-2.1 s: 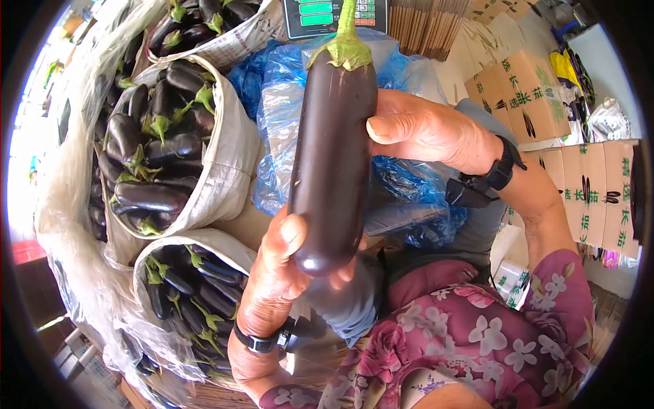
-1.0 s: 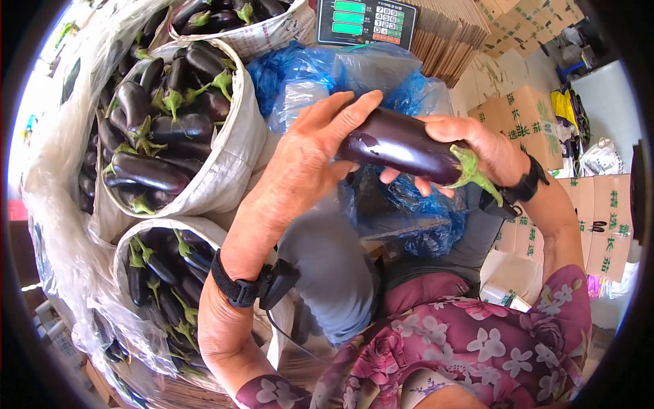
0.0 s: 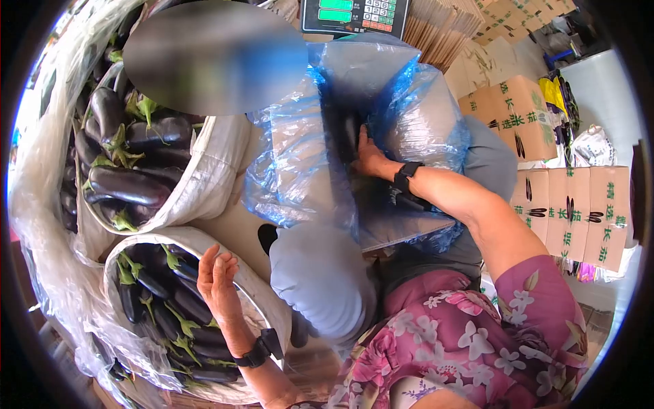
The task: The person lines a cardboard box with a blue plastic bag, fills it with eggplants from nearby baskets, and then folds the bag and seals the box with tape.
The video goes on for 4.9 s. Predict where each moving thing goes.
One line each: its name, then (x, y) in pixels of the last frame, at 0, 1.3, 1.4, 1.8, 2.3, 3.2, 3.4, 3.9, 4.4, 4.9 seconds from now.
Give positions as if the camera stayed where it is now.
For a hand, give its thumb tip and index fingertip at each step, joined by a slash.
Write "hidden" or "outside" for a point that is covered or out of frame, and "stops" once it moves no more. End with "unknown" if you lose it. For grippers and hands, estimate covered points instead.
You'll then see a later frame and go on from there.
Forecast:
thick eggplant with curved stem: hidden (230, 270) (235, 277) (223, 309) (194, 290) (392, 156) (394, 161) (369, 169) stops
left hand: (218, 260)/(216, 246) (244, 279)/(229, 286) (243, 291)/(235, 293) (213, 329)/(231, 315) (164, 314)/(205, 290) (436, 168)/(382, 119) (415, 150)/(376, 121) (385, 146)/(341, 136) (390, 162)/(352, 129) (375, 178)/(361, 136)
right hand: (349, 164)/(364, 125) (360, 196)/(359, 185) (356, 203)/(355, 190) (355, 211)/(352, 196) (350, 204)/(328, 173) (422, 205)/(372, 183) (413, 163)/(394, 129) (423, 107)/(424, 78) (430, 81)/(434, 77) (423, 84)/(427, 80)

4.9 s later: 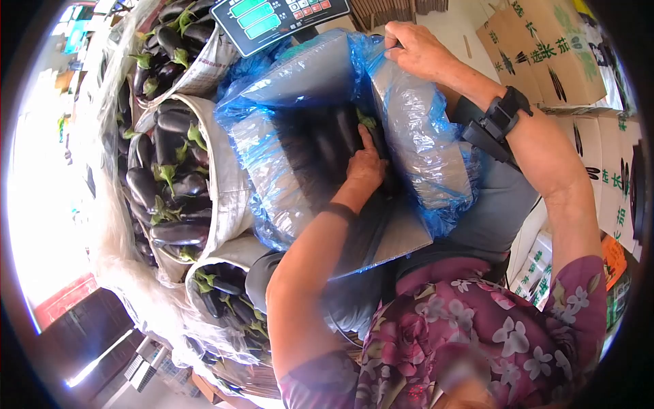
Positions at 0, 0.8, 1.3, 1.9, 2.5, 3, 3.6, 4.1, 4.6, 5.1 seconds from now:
dark eggplant with pale calyx: (262, 283) (262, 283) (262, 283) (262, 283) (269, 283) (249, 305) (210, 302) (286, 215) (323, 224) (390, 227)
left hand: (384, 163)/(356, 123) (217, 304)/(218, 295) (289, 303)/(284, 301) (291, 291)/(275, 298) (290, 286)/(282, 293) (256, 324)/(262, 321) (253, 374)/(261, 355) (292, 324)/(305, 300) (284, 326)/(306, 308) (189, 271)/(202, 253)
right hand: (387, 52)/(391, 44) (363, 284)/(334, 252) (364, 278)/(344, 266) (361, 279)/(347, 263) (366, 275)/(345, 261) (365, 278)/(346, 259) (328, 278)/(321, 237) (346, 178)/(349, 137) (352, 212)/(289, 164) (357, 247)/(370, 188)

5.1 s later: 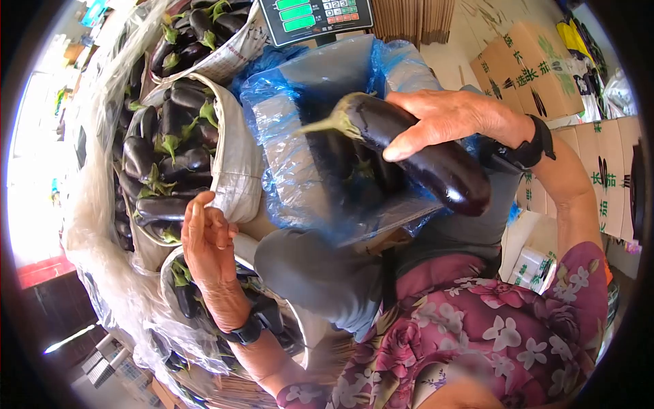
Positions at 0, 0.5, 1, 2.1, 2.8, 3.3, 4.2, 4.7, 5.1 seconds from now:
dark eggplant with pale calyx: (417, 151) (372, 152) (349, 161) hidden hidden hidden hidden hidden hidden
long dark eggplant with green cap: hidden hidden hidden (254, 331) (254, 331) (252, 323) (281, 279) stops
left hand: (189, 207)/(208, 192) (244, 236)/(249, 229) (270, 250)/(276, 243) (258, 299)/(260, 294) (239, 340)/(238, 336) (244, 314)/(228, 320) (240, 316)/(240, 315) (236, 325)/(240, 320) (232, 331)/(240, 322)
right hand: (393, 160)/(393, 133) (350, 144)/(367, 102) (335, 158)/(345, 117) (345, 177)/(348, 155) (339, 214)/(342, 197) (348, 218)/(347, 199) (356, 210)/(349, 190) (361, 206)/(350, 187) (371, 194)/(358, 181)

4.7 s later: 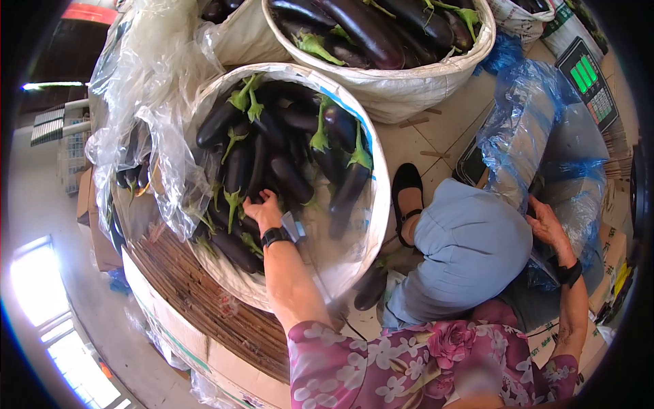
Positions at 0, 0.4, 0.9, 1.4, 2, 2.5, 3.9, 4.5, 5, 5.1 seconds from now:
long reddish-purple eggplant: (256, 166) (256, 166) (258, 170) (253, 181) (289, 180) (459, 118) (565, 215) (575, 201) (559, 157) (557, 149)
left hand: (243, 197)/(250, 195) (234, 200)/(249, 197) (240, 205)/(247, 198) (224, 229)/(227, 217) (228, 230)/(234, 218) (302, 82)/(341, 53) (490, 110)/(487, 109) (569, 165)/(554, 144) (574, 138)/(563, 136) (571, 133)/(561, 134)
right hand: (525, 218)/(525, 196) (528, 215)/(524, 196) (525, 219)/(522, 205) (520, 222)/(519, 215) (523, 218)/(519, 207) (608, 161)/(585, 148) (583, 196)/(568, 196) (610, 191)/(587, 168) (599, 131)/(572, 115) (591, 127)/(564, 119)

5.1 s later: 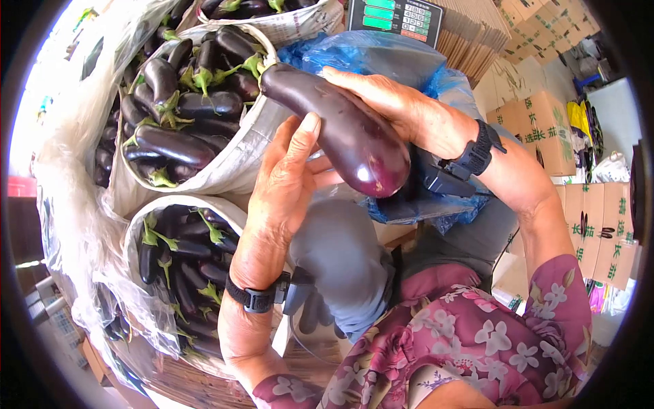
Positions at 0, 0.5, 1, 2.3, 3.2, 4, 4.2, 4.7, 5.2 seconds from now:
long reddish-purple eggplant: (339, 128) (264, 139) (160, 294) (193, 278) stops
short dark eggplant: hidden hidden hidden (208, 270) (196, 286) (234, 259) stops
slender purple eggplant: hidden hidden hidden hidden hidden hidden (175, 289) (179, 280) (197, 282)
left hand: (306, 118)/(325, 116) (243, 139)/(253, 121) (167, 284)/(161, 283) (211, 268)/(207, 266) (201, 304)/(206, 297) (232, 279)/(228, 273) (204, 289)/(198, 290) (185, 289)/(186, 295) (199, 292)/(210, 291)
right hand: (327, 86)/(312, 104) (251, 95)/(240, 108) (344, 141)/(342, 143) (344, 165)/(352, 167) (344, 165)/(349, 168) (393, 144)/(392, 145) (376, 158)/(376, 156) (360, 175)/(373, 174) (367, 181)/(373, 180)

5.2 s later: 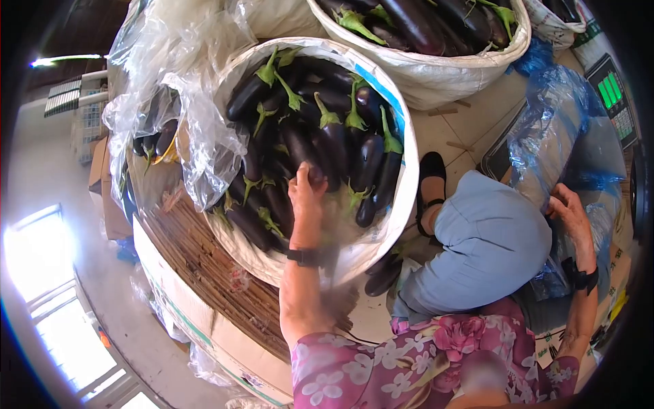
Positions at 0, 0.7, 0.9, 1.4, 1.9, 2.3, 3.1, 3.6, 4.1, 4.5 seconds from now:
slender purple eggplant: (301, 151) (295, 166) (295, 166) (295, 166) (295, 166) (295, 166) (295, 166) (295, 166) (295, 166) hidden
dark eggplant with straight stem: (249, 226) (257, 224) (282, 207) (432, 226) (629, 224) (572, 200) (542, 192) hidden hidden hidden
plump eggplant with green stem: hidden hidden hidden hidden hidden hidden hidden (258, 198) (261, 193) (363, 134)
left hand: (302, 164)/(308, 169) (258, 206)/(235, 209) (271, 194)/(271, 181) (360, 191)/(397, 183) (632, 179)/(612, 155) (596, 151)/(582, 131) (273, 162)/(275, 155) (270, 204)/(253, 211) (271, 201)/(273, 201) (376, 225)/(381, 190)
right hand: (551, 198)/(548, 199) (548, 201)/(548, 200) (560, 196)/(557, 195) (603, 192)/(596, 183) unknown

